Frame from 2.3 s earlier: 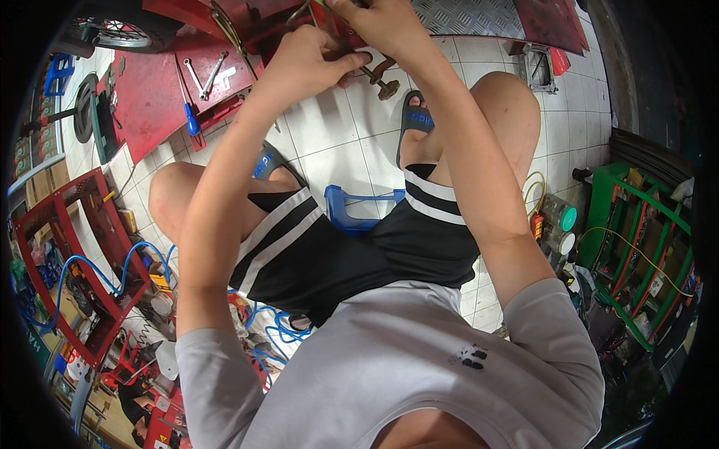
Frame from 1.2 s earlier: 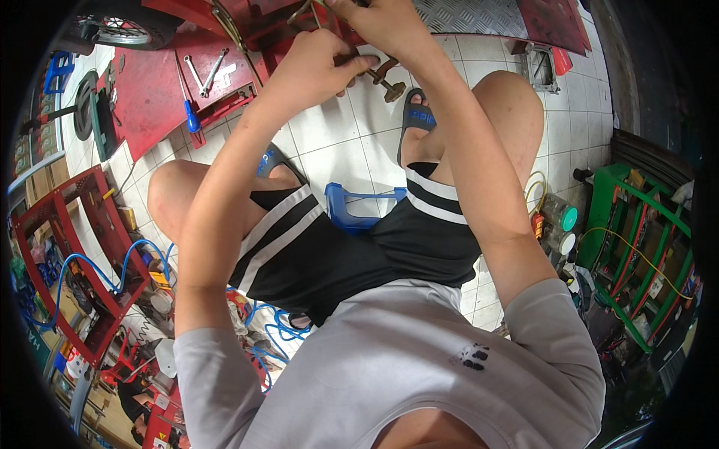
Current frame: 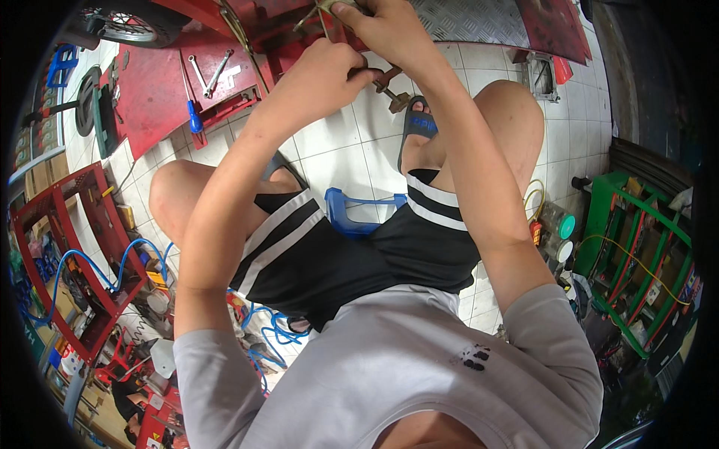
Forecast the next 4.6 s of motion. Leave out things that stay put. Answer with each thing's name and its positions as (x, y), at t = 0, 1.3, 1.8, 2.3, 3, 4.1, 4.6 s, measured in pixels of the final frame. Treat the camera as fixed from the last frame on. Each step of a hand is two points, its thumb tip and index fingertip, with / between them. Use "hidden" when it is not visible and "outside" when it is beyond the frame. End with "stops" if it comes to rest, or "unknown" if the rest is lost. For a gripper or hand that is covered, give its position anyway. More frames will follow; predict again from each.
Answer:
brass-colored bent metal bracket: (335, 16) (347, 8) (343, 9) (341, 8) (348, 7) (420, 8) (418, 9)
metal clamp with threaded bolt and round foot: (386, 86) (388, 86) (388, 87) (386, 86) (384, 86) (371, 44) (368, 45)
left hand: (371, 74)/(363, 73) (370, 77)/(369, 80) (379, 78)/(374, 77) (377, 76)/(371, 73) (370, 74)/(367, 64) (376, 54)/(363, 24) (371, 53)/(363, 24)
right hand: (338, 4)/(347, 12) (343, 6)/(351, 18) (339, 8)/(350, 23) (337, 8)/(347, 24) (345, 0)/(351, 17) outside outside

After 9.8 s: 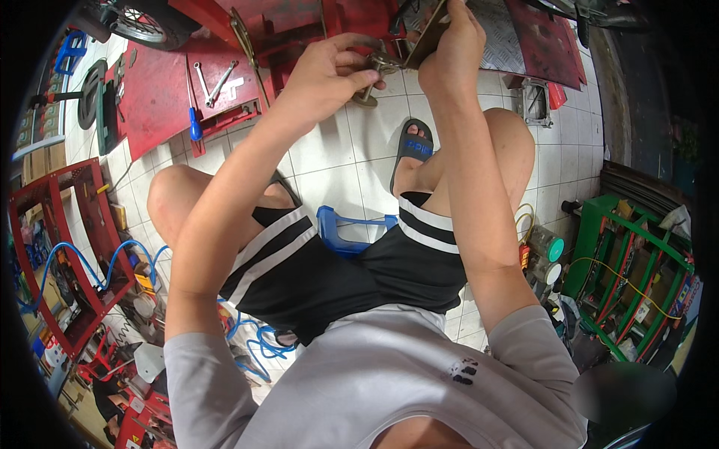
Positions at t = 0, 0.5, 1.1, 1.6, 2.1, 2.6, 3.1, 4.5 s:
brass-colored bent metal bracket: (427, 36) (429, 36) (432, 36) (436, 36) (438, 36) (488, 35) (515, 43) (356, 64)
metal clamp with threaded bolt and round foot: (375, 71) (375, 73) (376, 68) (375, 73) (375, 71) (346, 65) (366, 56) hidden
left hand: (376, 76)/(378, 50) (377, 72)/(380, 48) (379, 72)/(378, 47) (376, 66)/(385, 58) (375, 62)/(388, 65) (354, 61)/(351, 54) (370, 50)/(365, 46) (331, 98)/(344, 97)
right hand: outside outside outside outside (479, 1)/outside (533, 15)/outside (567, 38)/(557, 15) (403, 43)/(368, 27)

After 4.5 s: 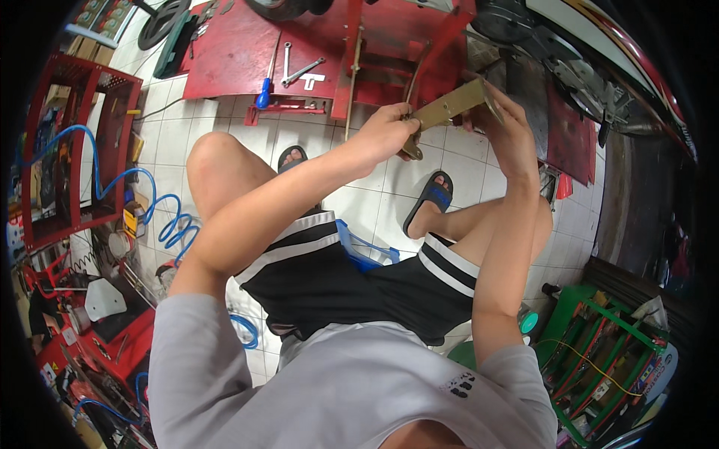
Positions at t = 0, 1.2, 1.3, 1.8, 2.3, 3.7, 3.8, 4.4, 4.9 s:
brass-colored bent metal bracket: (452, 104) (299, 76) (308, 69) (313, 75) stops
left hand: (420, 121)/(426, 125) (284, 77)/(289, 83) (296, 77)/(302, 82) (295, 67)/(289, 71) (298, 108)/(295, 98) (302, 167)/(299, 155) (304, 166)/(300, 155) (293, 117)/(290, 100) (103, 224)/(116, 148)
right hand: (489, 104)/(467, 83) (469, 136)/(461, 127) (463, 140)/(456, 131) (463, 134)/(455, 122) (467, 123)/(464, 121) unknown

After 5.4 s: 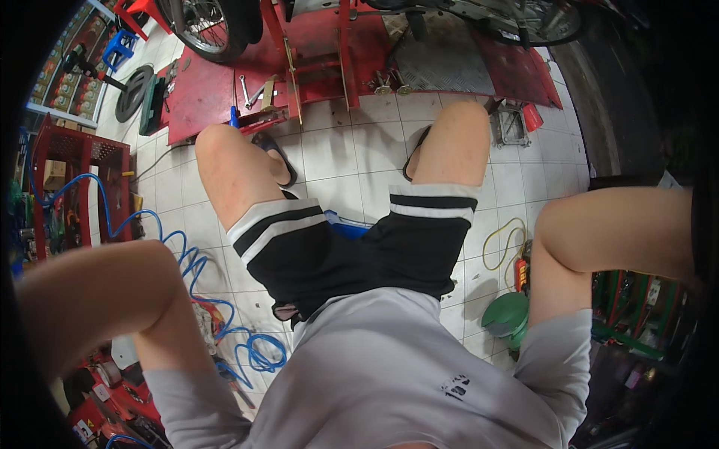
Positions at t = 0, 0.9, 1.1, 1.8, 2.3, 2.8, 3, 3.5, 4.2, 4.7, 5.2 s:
left hand: (198, 50)/(201, 46) (367, 136)/(365, 129) (369, 135)/(369, 128) (335, 47)/(336, 48) (333, 45)/(335, 47) stops
right hand: (623, 44)/(588, 6) (391, 80)/(392, 87) (389, 80)/(389, 86) (358, 39)/(356, 37) (353, 40)/(350, 39) (352, 41)/(351, 37) (350, 39)/(349, 35) (357, 27)/(354, 28) (356, 25)/(353, 29) (353, 32)/(351, 33) (351, 39)/(347, 39)

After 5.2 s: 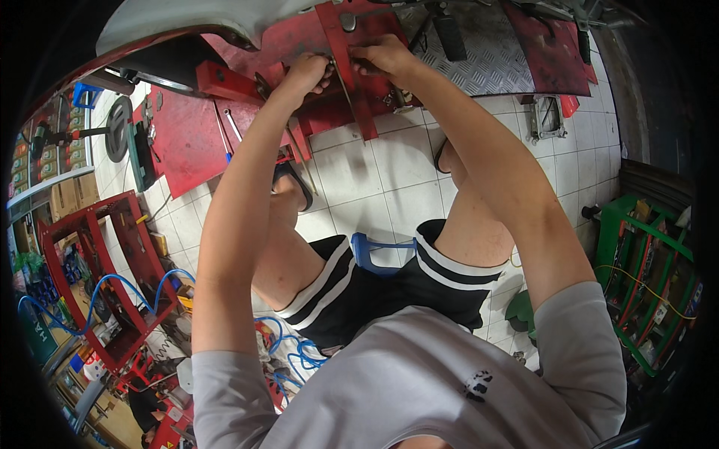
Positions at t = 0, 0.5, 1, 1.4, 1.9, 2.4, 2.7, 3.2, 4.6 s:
long flat brass-colored metal bar: (344, 90) (344, 90) (344, 87) (342, 86) (345, 88) (347, 102) (365, 127) (382, 132) (365, 139)
left hand: (327, 62)/(331, 70) (327, 62)/(332, 70) (329, 58)/(337, 66) (329, 61)/(335, 67) (329, 58)/(336, 66) (324, 60)/(338, 63) (340, 66)/(346, 68) (335, 61)/(336, 60) (330, 56)/(332, 69)
right hand: (351, 54)/(346, 52) (351, 50)/(346, 49) (388, 66)/(387, 75) (392, 70)/(393, 79) (341, 99)/(361, 79) (334, 112)/(360, 83) (344, 107)/(362, 83) (352, 94)/(366, 60) (345, 100)/(360, 62)

